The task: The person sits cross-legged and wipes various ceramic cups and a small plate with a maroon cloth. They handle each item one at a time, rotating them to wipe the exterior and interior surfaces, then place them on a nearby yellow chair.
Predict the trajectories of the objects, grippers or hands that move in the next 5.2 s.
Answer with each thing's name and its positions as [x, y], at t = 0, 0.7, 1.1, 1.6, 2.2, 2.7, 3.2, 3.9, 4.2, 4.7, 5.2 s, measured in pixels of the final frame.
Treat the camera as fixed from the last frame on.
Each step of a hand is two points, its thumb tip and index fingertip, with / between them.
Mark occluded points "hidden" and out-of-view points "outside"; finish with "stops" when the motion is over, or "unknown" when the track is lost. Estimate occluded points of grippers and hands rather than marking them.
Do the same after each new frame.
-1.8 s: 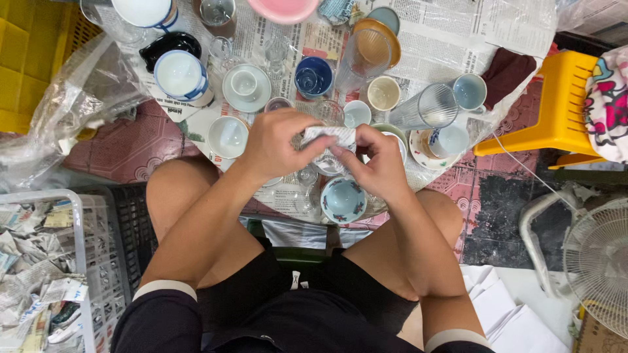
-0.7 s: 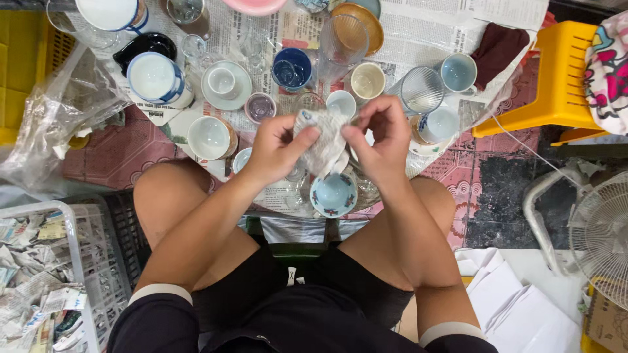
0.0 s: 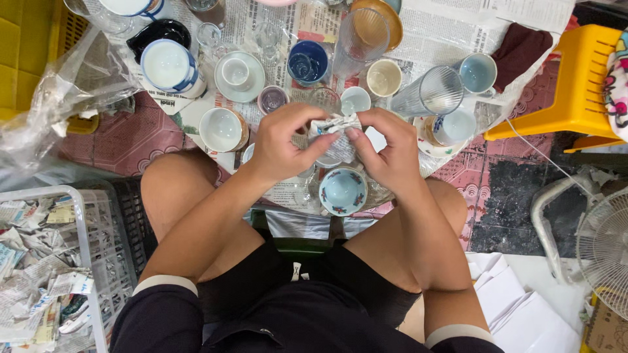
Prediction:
crumpled white newspaper piece: [336, 133] [337, 106] [312, 85] [299, 68] [286, 66] [232, 133] [172, 234] hidden hidden hidden hidden
left hand: [333, 135]/[327, 117] [332, 112]/[333, 88] [305, 96]/[311, 69] [299, 70]/[297, 47] [277, 62]/[275, 48] [238, 152]/[228, 114] [172, 234]/[154, 222] [113, 312]/[107, 312] [119, 300]/[115, 297] [92, 304]/[67, 307] [271, 216]/[276, 199]
right hand: [350, 131]/[352, 123] outside outside outside outside [264, 158]/[247, 141] [175, 283]/[155, 276] [157, 343]/[128, 339] [170, 333]/[147, 327] [180, 320]/[160, 305] [360, 206]/[361, 189]

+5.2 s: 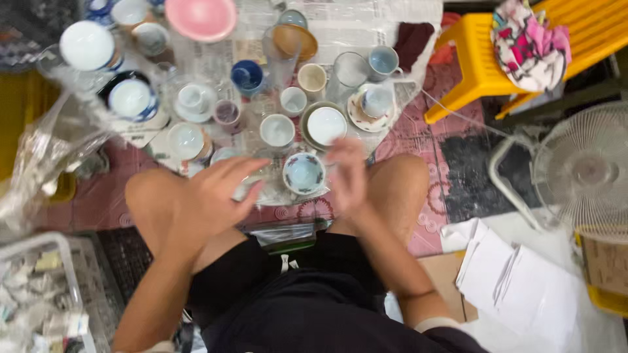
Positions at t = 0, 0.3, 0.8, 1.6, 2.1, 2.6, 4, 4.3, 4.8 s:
maroon cloth: [413, 42] [413, 42] [413, 42] [426, 59] [433, 14] [433, 14] [225, 173] [231, 174] [252, 197]
blue patterned ceramic mug: [383, 62] [383, 62] [383, 62] [383, 62] [376, 69] [445, 20] [216, 210] [194, 213] [190, 219]
left hand: [260, 183]/[261, 163] [329, 162]/[348, 148] [308, 163]/[316, 147] [309, 166]/[317, 149] [315, 159]/[329, 144] [297, 125]/[302, 111] [172, 198]/[227, 187] [153, 201]/[219, 183] [143, 204]/[216, 195]
right hand: [331, 171]/[329, 157] [419, 37]/[432, 28] [416, 71]/[431, 67] [415, 69]/[424, 58] [387, 75]/[393, 81] [465, 33]/[464, 38] [291, 155]/[268, 145] [253, 226]/[260, 171] [284, 226]/[287, 205]

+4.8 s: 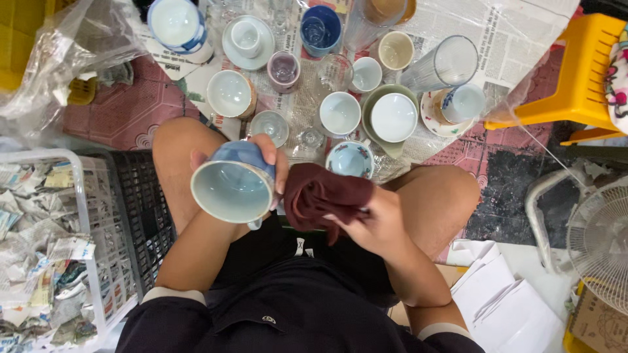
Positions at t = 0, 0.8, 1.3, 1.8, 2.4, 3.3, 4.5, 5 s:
maroon cloth: [324, 198] [319, 178] [343, 190] [363, 214] [379, 252] [260, 222] [379, 187] [403, 214]
blue patterned ceramic mug: [234, 183] [291, 170] [315, 188] [285, 178] [295, 185] hidden [341, 202] [344, 174]
left hand: [185, 153]/[266, 161] [274, 175]/[294, 136] [322, 217]/[315, 160] [241, 179]/[292, 140] [256, 160]/[308, 146] [312, 187]/[313, 166] [316, 229]/[342, 178] [334, 210]/[334, 130]
right hand: [330, 212]/[338, 189] [303, 203]/[307, 170] [350, 165]/[318, 166] [399, 203]/[360, 192] [441, 196]/[409, 169] [316, 176]/[287, 159] [306, 193]/[315, 172] [375, 191]/[403, 172]

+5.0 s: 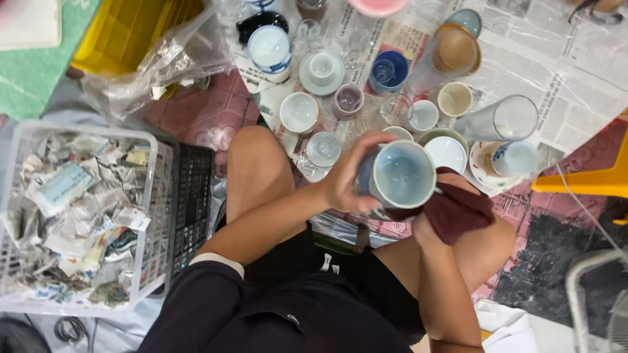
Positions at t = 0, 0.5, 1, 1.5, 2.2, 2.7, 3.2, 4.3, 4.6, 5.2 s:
maroon cloth: [455, 210] [454, 217] [463, 217] [418, 215] [408, 256] [376, 230] [273, 228] [346, 212] [442, 183] [430, 167]
blue patterned ceramic mug: [397, 174] [403, 177] [408, 192] [378, 173] [388, 203] [337, 212] [256, 200] [295, 199] [417, 141] [397, 135]
left hand: [379, 208]/[391, 137] [403, 215]/[410, 140] [405, 225]/[426, 158] [366, 208]/[396, 151] [382, 229]/[403, 180] [339, 226]/[343, 179] [244, 216]/[259, 171] [302, 243]/[283, 171] [366, 136]/[403, 111] [382, 143]/[404, 109]
right hand: [421, 198]/[449, 186] [402, 200]/[443, 192] [410, 198]/[458, 196] [357, 209]/[394, 196] [374, 212]/[391, 202] [347, 254]/[326, 246] [249, 250]/[234, 227] [304, 233]/[301, 190] [373, 177]/[394, 135] [389, 164]/[401, 137]

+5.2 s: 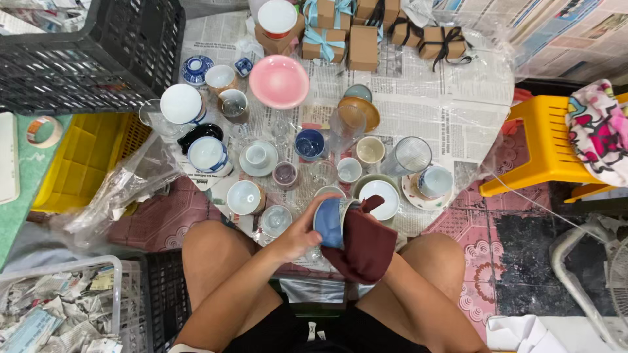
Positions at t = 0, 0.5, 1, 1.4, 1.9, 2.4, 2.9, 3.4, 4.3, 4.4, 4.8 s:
maroon cloth: [366, 245] [373, 245] [376, 243] [372, 245] [368, 252] [391, 225] [322, 226] [340, 230] [367, 251] [370, 245] [386, 261]
blue patterned ceramic mug: [332, 223] [341, 224] [343, 220] [340, 217] [332, 221] [307, 209] [319, 219] [332, 224] [346, 253] [353, 260] [349, 240]
left hand: [314, 237]/[336, 197] [335, 247]/[329, 216] [338, 249]/[329, 205] [332, 256]/[329, 193] [303, 227]/[333, 200] [276, 184]/[324, 187] [319, 196]/[351, 204] [331, 196]/[357, 202] [345, 289]/[340, 217] [353, 296]/[344, 226] [336, 246]/[344, 245]
right hand: [332, 249]/[335, 224] [339, 246]/[347, 207] [352, 233]/[356, 210] [342, 240]/[343, 231] [334, 246]/[337, 244] [349, 233]/[364, 202] [363, 256]/[320, 226] [355, 211]/[338, 190] [356, 231]/[365, 221] [356, 229]/[374, 220] [354, 229]/[345, 222]

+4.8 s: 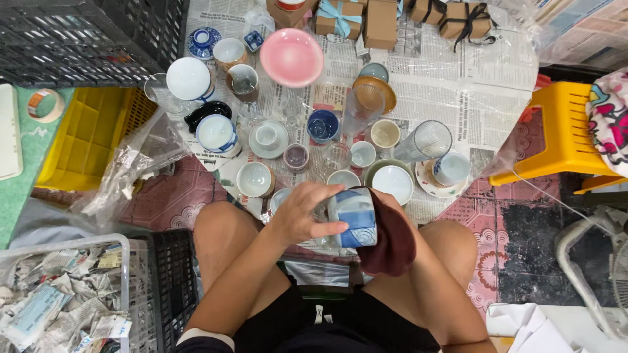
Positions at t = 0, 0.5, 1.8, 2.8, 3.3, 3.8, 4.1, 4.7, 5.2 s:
maroon cloth: [389, 239] [381, 232] [366, 212] [385, 243] [383, 203] [371, 205] [376, 204] [390, 208] [390, 215]
blue patterned ceramic mug: [352, 218] [354, 212] [356, 234] [362, 241] [362, 214] [359, 226] [364, 222] [338, 197] [359, 223]
left hand: [339, 224]/[347, 223] [353, 250]/[344, 187] [353, 257]/[360, 198] [353, 261]/[359, 243] [343, 239]/[347, 192] [349, 232]/[359, 207] [351, 246]/[355, 199] [329, 228]/[333, 177] [339, 242]/[359, 210]
right hand: [357, 206]/[349, 199] [363, 195]/[365, 181] [370, 208]/[381, 205] [354, 246]/[352, 211] [373, 209]/[380, 179] [372, 212]/[374, 198] [363, 206]/[377, 190] [373, 207]/[381, 183] [362, 205]/[362, 183]

